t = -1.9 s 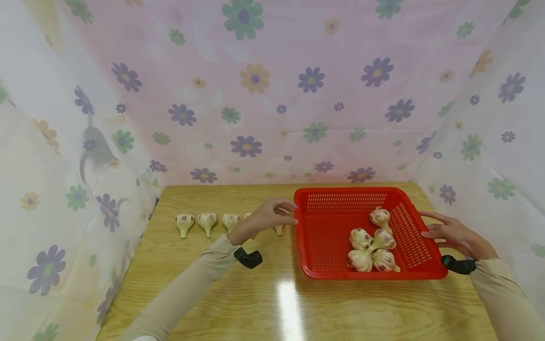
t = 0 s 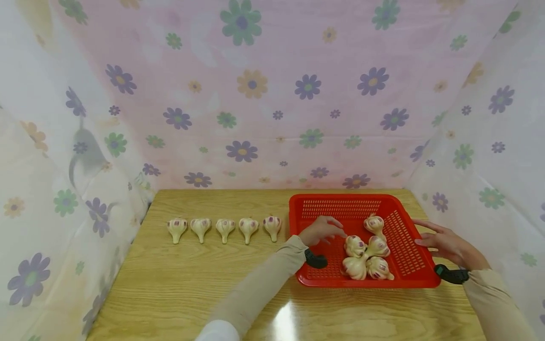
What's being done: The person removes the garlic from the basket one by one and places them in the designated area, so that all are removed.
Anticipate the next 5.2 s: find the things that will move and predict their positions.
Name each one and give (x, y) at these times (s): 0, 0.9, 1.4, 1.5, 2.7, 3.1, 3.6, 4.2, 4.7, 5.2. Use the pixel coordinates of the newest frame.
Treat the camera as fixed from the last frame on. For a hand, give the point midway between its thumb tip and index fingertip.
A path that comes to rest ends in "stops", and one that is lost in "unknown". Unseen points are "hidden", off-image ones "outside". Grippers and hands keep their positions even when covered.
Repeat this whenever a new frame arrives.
white garlic bulb: (355, 246) (356, 246) (357, 246) (358, 245) (347, 241) (343, 238) (342, 225) (327, 218) (317, 222) (300, 226)
left hand: (351, 233) (361, 241) (362, 243) (362, 243) (357, 243) (355, 238) (351, 221) (335, 214) (321, 219) (305, 224)

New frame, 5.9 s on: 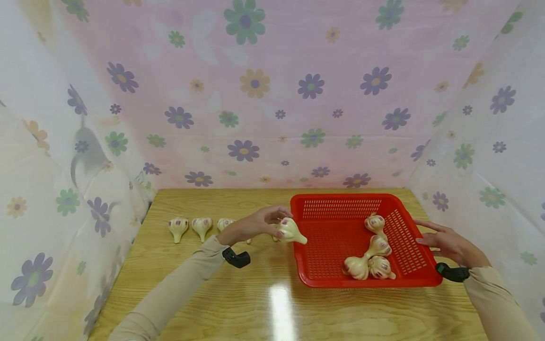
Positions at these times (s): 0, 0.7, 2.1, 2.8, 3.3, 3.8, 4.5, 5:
white garlic bulb: (289, 230) (277, 236) (274, 251) (275, 254) stops
left hand: (294, 228) (283, 233) (285, 248) (285, 248) (286, 249) (285, 251) (283, 236) (292, 224)

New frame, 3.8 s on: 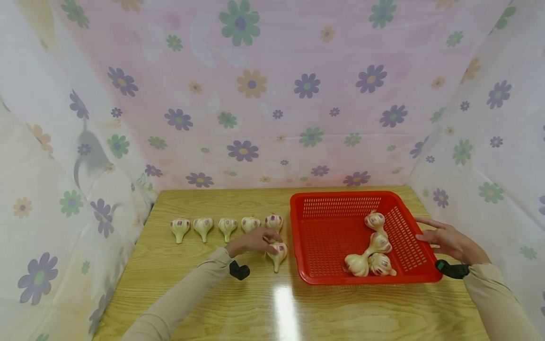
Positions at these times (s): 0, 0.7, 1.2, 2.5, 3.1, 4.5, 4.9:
left hand: (285, 249) (283, 235) (291, 222) (337, 226) (352, 243) (370, 261) (372, 259)

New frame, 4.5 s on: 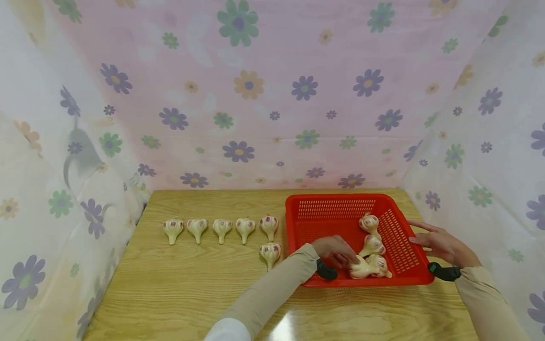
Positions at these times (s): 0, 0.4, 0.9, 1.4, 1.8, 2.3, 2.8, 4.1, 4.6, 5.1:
white garlic bulb: (360, 268) (360, 269) (358, 267) (354, 265) (350, 253) (341, 234) (322, 226) (299, 230) (284, 237) (273, 237)
left hand: (364, 263) (366, 261) (369, 262) (364, 259) (358, 246) (346, 229) (328, 221) (306, 228) (292, 235) (281, 236)

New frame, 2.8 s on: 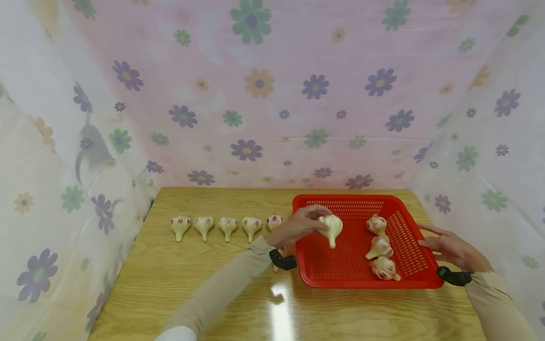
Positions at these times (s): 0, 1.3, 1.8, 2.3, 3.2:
white garlic bulb: (330, 227) (307, 231) (292, 237) (281, 237) (260, 243)
left hand: (336, 222) (314, 229) (300, 235) (289, 236) (266, 241)

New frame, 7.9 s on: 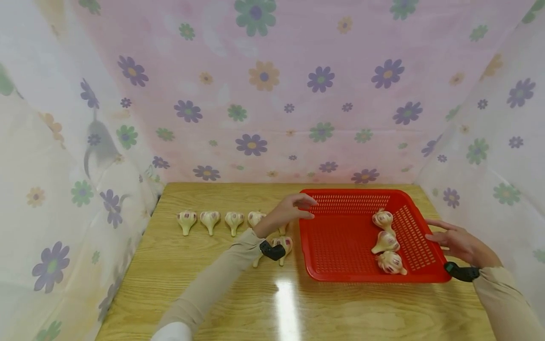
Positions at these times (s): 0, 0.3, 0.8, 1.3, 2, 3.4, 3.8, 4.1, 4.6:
white garlic bulb: (386, 241) (386, 241) (386, 241) (386, 241) (386, 241) (385, 247) (382, 234) (376, 224) (361, 218)
left hand: (322, 210) (334, 210) (358, 215) (376, 226) (392, 237) (394, 242) (391, 228) (384, 219) (367, 211)

